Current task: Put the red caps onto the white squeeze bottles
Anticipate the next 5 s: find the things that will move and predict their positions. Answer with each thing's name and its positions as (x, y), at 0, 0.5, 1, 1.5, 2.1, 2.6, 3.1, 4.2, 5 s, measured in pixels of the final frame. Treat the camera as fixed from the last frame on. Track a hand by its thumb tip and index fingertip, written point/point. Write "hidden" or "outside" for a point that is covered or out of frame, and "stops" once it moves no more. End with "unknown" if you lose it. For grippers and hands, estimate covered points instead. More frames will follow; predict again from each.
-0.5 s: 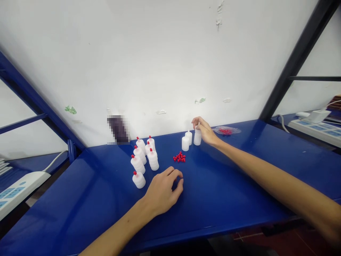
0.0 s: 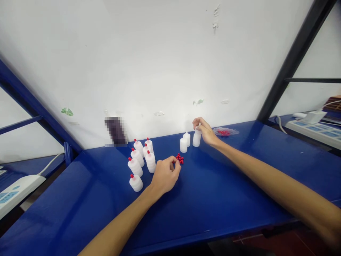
stack of white nozzle tops: (197, 139) (196, 139) (201, 141) (189, 171) (187, 175) (190, 180) (188, 177) (187, 195) (188, 164)
white nozzle top with red cap: hidden hidden hidden hidden (183, 171) (185, 171) (129, 176) (134, 176) (134, 176)
left hand: (178, 162)/(179, 169) (173, 163)/(175, 157) (170, 164)/(172, 166) (181, 165)/(183, 163) (181, 166)/(183, 166) (190, 173)/(191, 174) (127, 171)/(128, 171) (160, 182)/(164, 177) (177, 162)/(177, 161)
right hand: (198, 129)/(194, 124) (196, 132)/(192, 127) (201, 135)/(198, 135) (182, 169)/(183, 175) (179, 163)/(185, 182) (181, 167)/(186, 184) (174, 196)/(186, 186) (185, 208)/(187, 206) (184, 165)/(185, 168)

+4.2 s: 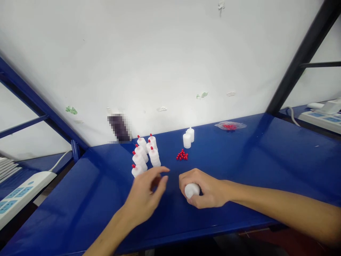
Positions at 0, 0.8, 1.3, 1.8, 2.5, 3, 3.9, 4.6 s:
stack of white nozzle tops: (192, 191) (192, 159) (193, 163) (198, 167) (196, 158) (195, 153) (196, 160) hidden
white nozzle top with red cap: hidden (190, 158) (191, 162) (196, 167) (134, 167) stops
left hand: (163, 177)/(167, 172) (180, 157)/(180, 156) (185, 167)/(187, 164) (193, 173)/(197, 172) (134, 164)/(130, 167) (132, 167)/(130, 172) (186, 168)/(185, 159) (190, 172)/(188, 174)
right hand: (190, 203)/(191, 201) (188, 160)/(189, 163) (184, 166)/(189, 169) (187, 168)/(189, 178) (186, 150)/(197, 159) (188, 156)/(190, 155) (184, 164)/(185, 165) (188, 170)/(194, 176)

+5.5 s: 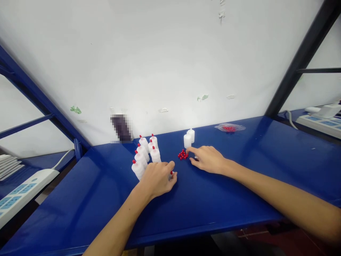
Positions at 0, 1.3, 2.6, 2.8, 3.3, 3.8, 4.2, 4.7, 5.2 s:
white nozzle top with red cap: (173, 174) hidden (162, 168) stops
white nozzle top with red cap: hidden hidden hidden (172, 156) (159, 164) (174, 169) (174, 169) (202, 179) (159, 163)
left hand: (173, 173)/(170, 174) (184, 167)/(183, 161) (190, 174)/(195, 174) (169, 159)/(172, 155) (160, 163)/(160, 163) (162, 166)/(168, 162) (174, 177)/(190, 169) (194, 180)/(203, 177) (150, 165)/(159, 162)
right hand: (192, 158)/(188, 153) (182, 162)/(182, 165) (187, 172)/(178, 166) (187, 156)/(184, 152) (190, 155)/(190, 154) stops

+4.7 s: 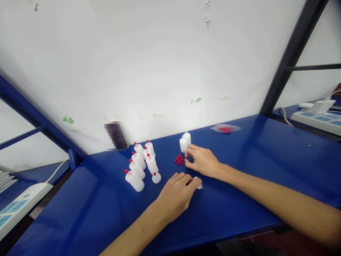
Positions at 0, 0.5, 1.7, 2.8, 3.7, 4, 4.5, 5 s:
white nozzle top with red cap: (199, 186) (154, 171) hidden (154, 176) (154, 176) hidden hidden hidden
white nozzle top with red cap: hidden hidden hidden hidden hidden (179, 169) (152, 174) (152, 175)
left hand: (191, 187)/(199, 183) (145, 174)/(154, 170) (182, 164)/(185, 161) (190, 181)/(194, 180) (192, 177)/(193, 178) (177, 166)/(176, 167) (150, 171)/(150, 171) (179, 172)/(181, 175)
right hand: (187, 160)/(187, 159) (186, 161)/(185, 158) (184, 160)/(183, 162) (190, 178)/(174, 168) (188, 176)/(182, 169) (182, 163)/(181, 160) (191, 150)/(188, 153) (179, 128)/(174, 123)

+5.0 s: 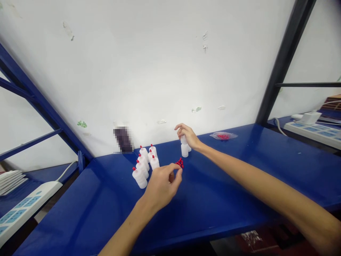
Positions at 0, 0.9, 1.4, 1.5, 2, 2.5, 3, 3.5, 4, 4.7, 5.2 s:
stack of white nozzle tops: (184, 150) (194, 161) (189, 170) (185, 169) (190, 176) (192, 180) (192, 174) (189, 171) (197, 156) (193, 166) (193, 169)
white nozzle top with red cap: hidden hidden (188, 167) (185, 168) (190, 176) (170, 173) (154, 170) stops
left hand: (180, 171)/(182, 174) (179, 169)/(179, 167) (177, 165)/(180, 171) (177, 166)/(178, 173) (188, 175)/(185, 183) (188, 178)/(186, 186) (154, 168)/(150, 169) (159, 163)/(157, 165) (172, 168)/(176, 166) (185, 167)/(187, 167) (186, 173)/(190, 171)
right hand: (181, 134)/(176, 130) (190, 152)/(189, 159) (180, 167)/(182, 171) (177, 172)/(180, 174) (186, 185)/(191, 188) (184, 177)/(193, 189) (179, 182)/(193, 180) (182, 174)/(185, 174) (192, 157)/(191, 159) (190, 165)/(195, 171) (183, 169)/(197, 175)

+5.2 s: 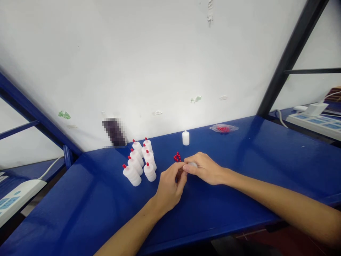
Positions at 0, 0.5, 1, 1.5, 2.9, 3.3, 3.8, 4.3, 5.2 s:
stack of white nozzle tops: (193, 166) (195, 169) (198, 158) (200, 149) hidden hidden hidden (195, 176) (187, 165)
white nozzle top with red cap: (191, 166) (176, 170) (149, 165) stops
white nozzle top with red cap: hidden hidden hidden (200, 149) hidden (162, 197) (135, 200) stops
left hand: (185, 171)/(188, 168) (170, 166)/(171, 168) (146, 161)/(143, 162) (181, 168)/(183, 162) (191, 173)/(192, 175) (160, 196)/(157, 199) (140, 200)/(139, 200) (177, 177)/(182, 173) (174, 176)/(175, 183)
right hand: (182, 166)/(196, 172) (187, 164)/(195, 174) (186, 155)/(194, 165) (188, 146)/(196, 156) (186, 172)/(202, 179) (185, 162)/(182, 156) (181, 167)/(179, 168) (177, 174)/(179, 177) (178, 167)/(178, 169)

